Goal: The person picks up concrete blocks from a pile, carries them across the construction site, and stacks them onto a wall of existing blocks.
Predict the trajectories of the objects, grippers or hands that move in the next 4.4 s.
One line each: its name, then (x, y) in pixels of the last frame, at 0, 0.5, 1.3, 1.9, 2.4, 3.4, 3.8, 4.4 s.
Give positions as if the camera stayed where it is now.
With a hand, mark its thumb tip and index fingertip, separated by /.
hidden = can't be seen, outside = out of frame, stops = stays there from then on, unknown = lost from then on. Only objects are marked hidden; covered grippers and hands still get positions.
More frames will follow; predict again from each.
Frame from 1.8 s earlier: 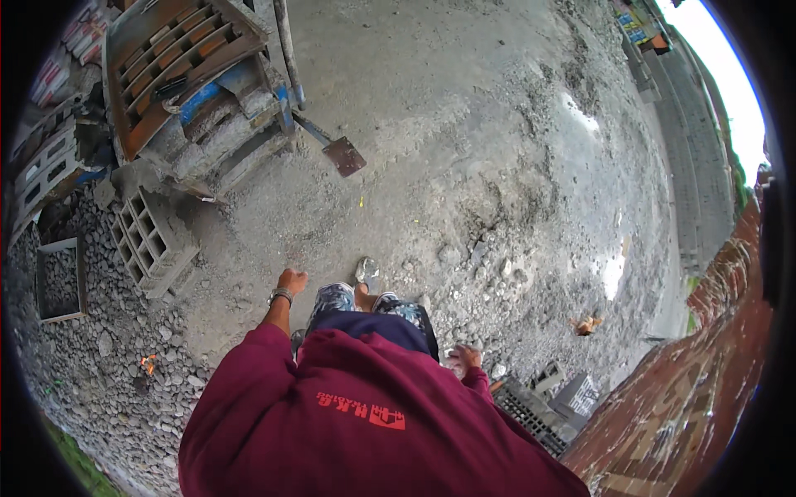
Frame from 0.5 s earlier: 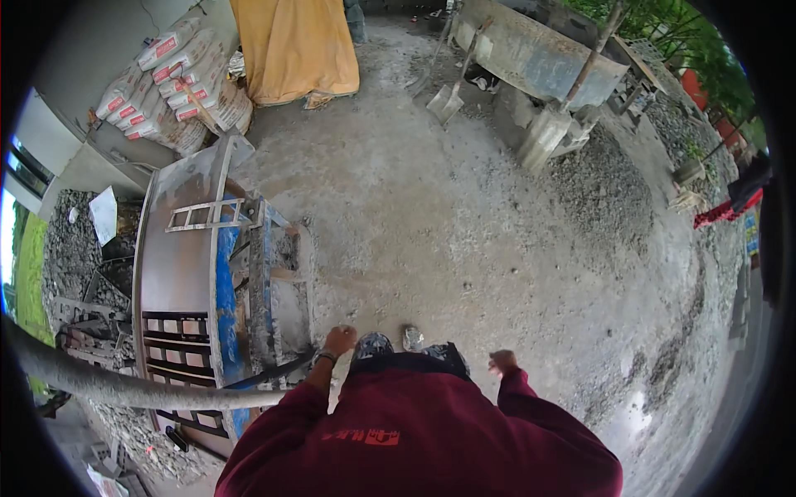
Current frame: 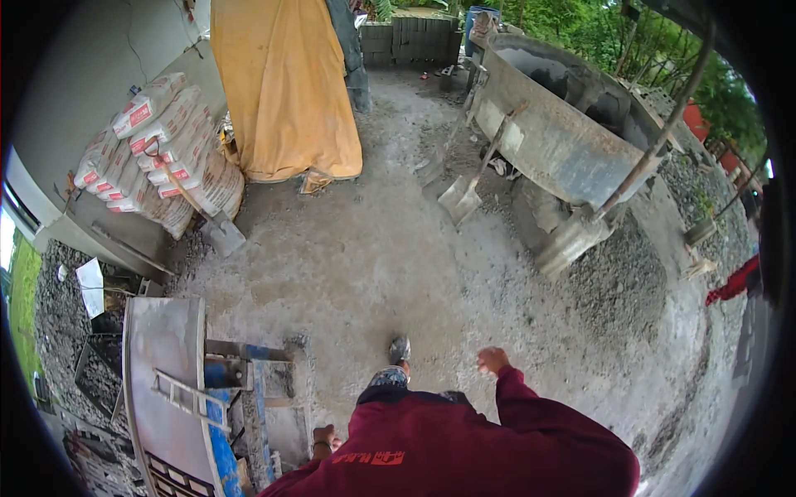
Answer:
left hand: (333, 423)/(333, 428) (366, 205)/(368, 212) (358, 156)/(360, 159) (375, 91)/(376, 95) (379, 72)/(380, 76) (375, 43)/(375, 46) (367, 41)/(368, 43) (366, 33)/(366, 36)
right hand: (478, 363)/(479, 361) (475, 309)/(478, 307) (441, 133)/(441, 137) (445, 107)/(447, 111) (433, 54)/(434, 57) (415, 42)/(416, 44) (397, 16)/(398, 17) (393, 22)/(394, 20)

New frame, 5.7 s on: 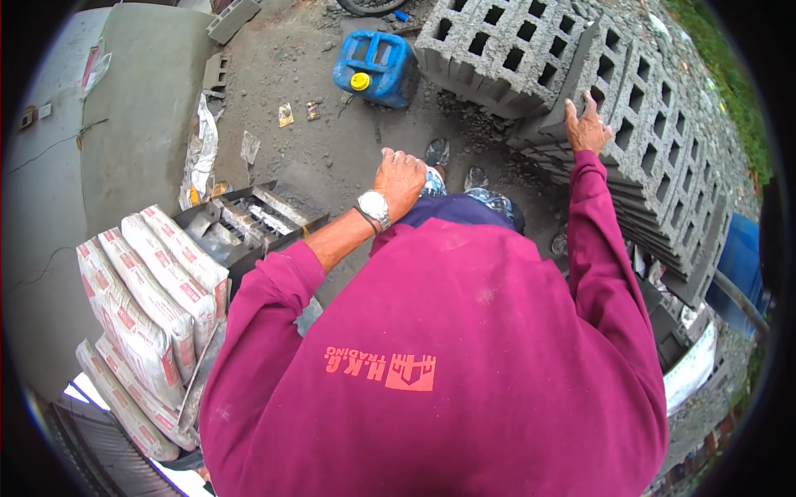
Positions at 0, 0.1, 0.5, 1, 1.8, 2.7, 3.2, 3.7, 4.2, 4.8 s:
gray hollow concrete block: (443, 30) (443, 30) (443, 30) (443, 30) (443, 30) (443, 30) (458, 12) (460, 11) (344, 79) (331, 184)
gray hollow concrete block: (481, 40) (481, 40) (481, 40) (481, 40) (481, 40) (481, 40) (481, 40) (481, 40) (481, 40) (493, 28)
left hand: (413, 174)/(414, 169) (413, 182)/(415, 175) (432, 194)/(436, 177) (411, 193)/(419, 176) (387, 249)/(381, 246) (444, 30)/(454, 12) (447, 30)/(452, 20) (446, 26)/(446, 23) (322, 92)/(327, 85) (319, 218)/(319, 212)
right hand: (569, 104)/(588, 94) (569, 104)/(588, 94) (568, 104)/(588, 93) (568, 105)/(589, 94) (569, 106)/(587, 93) (574, 113)/(592, 106) (572, 110)/(590, 105) (572, 111)/(591, 107) (569, 97)/(586, 89) (464, 52)/(487, 48)

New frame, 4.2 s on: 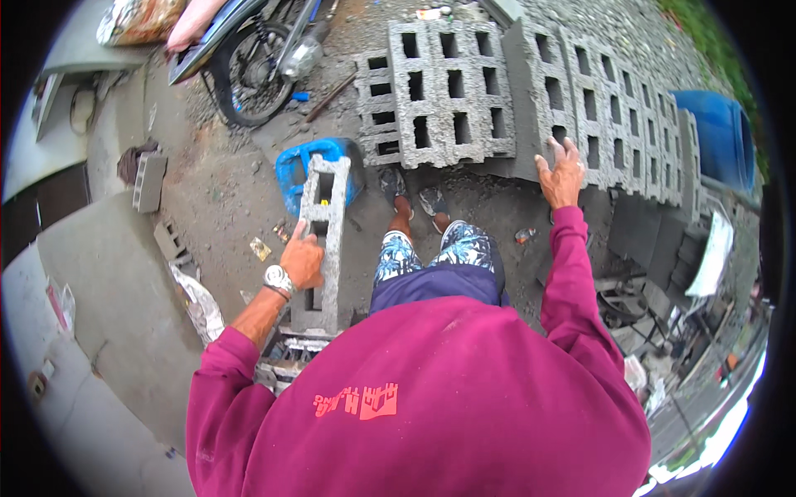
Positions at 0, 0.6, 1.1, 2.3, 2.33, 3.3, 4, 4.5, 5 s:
gray hollow concrete block: (320, 242) (357, 315) (372, 335) (522, 368) (522, 373) (504, 438) (471, 467) (461, 477) (453, 484)
gray hollow concrete block: (415, 89) (421, 90) (424, 85) (379, 294) (382, 303) (423, 429) (402, 441) (394, 448) (394, 461)
left hand: (314, 274)/(312, 263) (371, 350)/(366, 344) (402, 348)/(395, 346) (533, 320)/(532, 319) (534, 323)/(533, 322) (501, 407)/(502, 402) (469, 445)/(471, 442) (453, 455)/(454, 452) (453, 467)/(453, 465)
right hand: (535, 156)/(547, 137) (406, 143)/(424, 124) (413, 135)/(433, 114) (404, 325)/(382, 318) (405, 332)/(383, 326) (428, 439)/(420, 439) (411, 453)/(403, 450) (401, 461)/(392, 458) (398, 469)/(394, 468)

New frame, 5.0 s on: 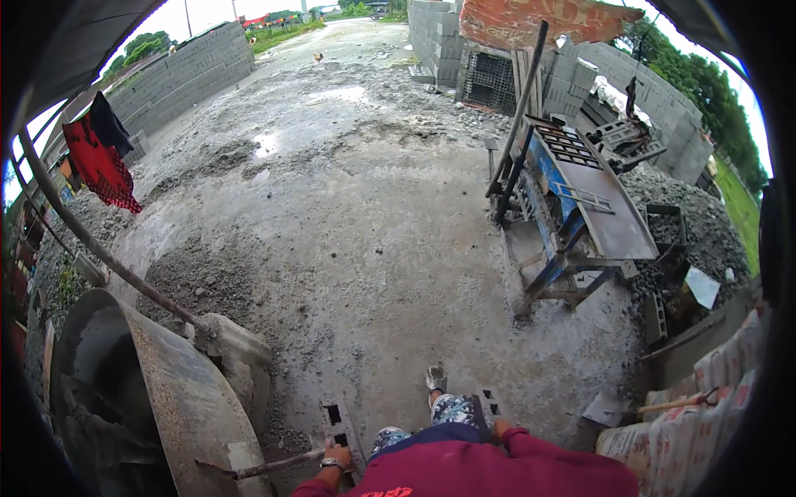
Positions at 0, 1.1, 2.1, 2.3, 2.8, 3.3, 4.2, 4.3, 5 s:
gray hollow concrete block: (340, 435) (339, 237) (391, 141) (399, 130) (419, 103) (451, 100) (527, 108) (533, 109) (558, 118)
gray hollow concrete block: (490, 411) (451, 233) (460, 157) (465, 151) (471, 144) (477, 138) hidden hidden (591, 142)
left hand: (348, 457)/(347, 459) (346, 250)/(343, 254) (390, 146)/(388, 149) (400, 134)/(398, 137) (418, 104)/(416, 106) (444, 98)/(442, 100) (519, 104)/(519, 105) (526, 105)/(526, 106) (557, 117)/(555, 119)
right hand: (490, 435)/(497, 431) (453, 245)/(460, 246) (456, 161)/(463, 164) (462, 151)/(467, 155) (466, 140)/(468, 144) (469, 134)/(468, 137) (525, 134)/(525, 136) (534, 137)/(533, 139) (586, 138)/(589, 142)

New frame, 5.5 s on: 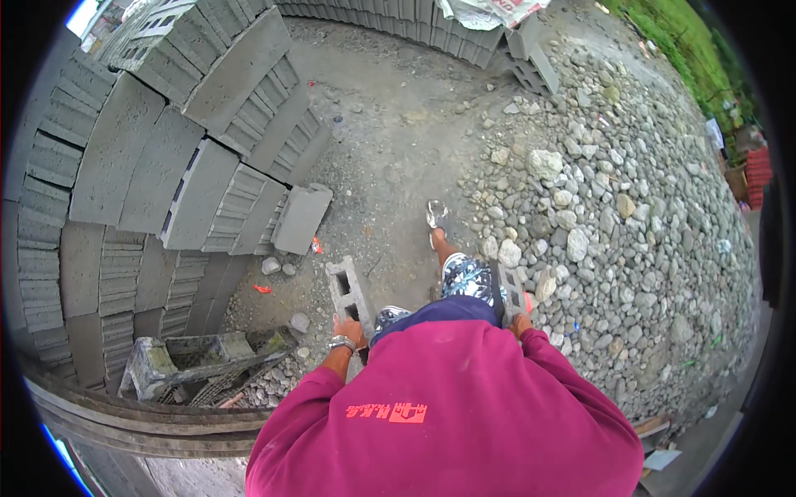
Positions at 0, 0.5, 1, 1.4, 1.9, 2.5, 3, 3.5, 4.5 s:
gray hollow concrete block: (350, 304) (359, 180) (350, 99) (327, 75) (281, 57) (220, 44) (197, 46) (174, 41) (153, 42)
gray hollow concrete block: (511, 298) (491, 144) (450, 50) (395, 20) (318, 1) (261, 0) (230, 3) (210, 5) (183, 10)
left hand: (364, 340)/(356, 333) (372, 205)/(369, 206) (365, 107)/(366, 112) (348, 69)/(350, 76) (294, 48)/(295, 53) (228, 37)/(229, 40) (204, 39)/(204, 42) (177, 36)/(177, 38) (155, 38)/(156, 39)
right hand: (502, 327)/(514, 322) (499, 165)/(507, 159) (460, 60)/(462, 60) (404, 23)/(405, 22) (326, 0)/outside (270, 5)/(273, 6) (232, 2)/(236, 1) (215, 6)/(217, 6) (182, 11)/(185, 9)

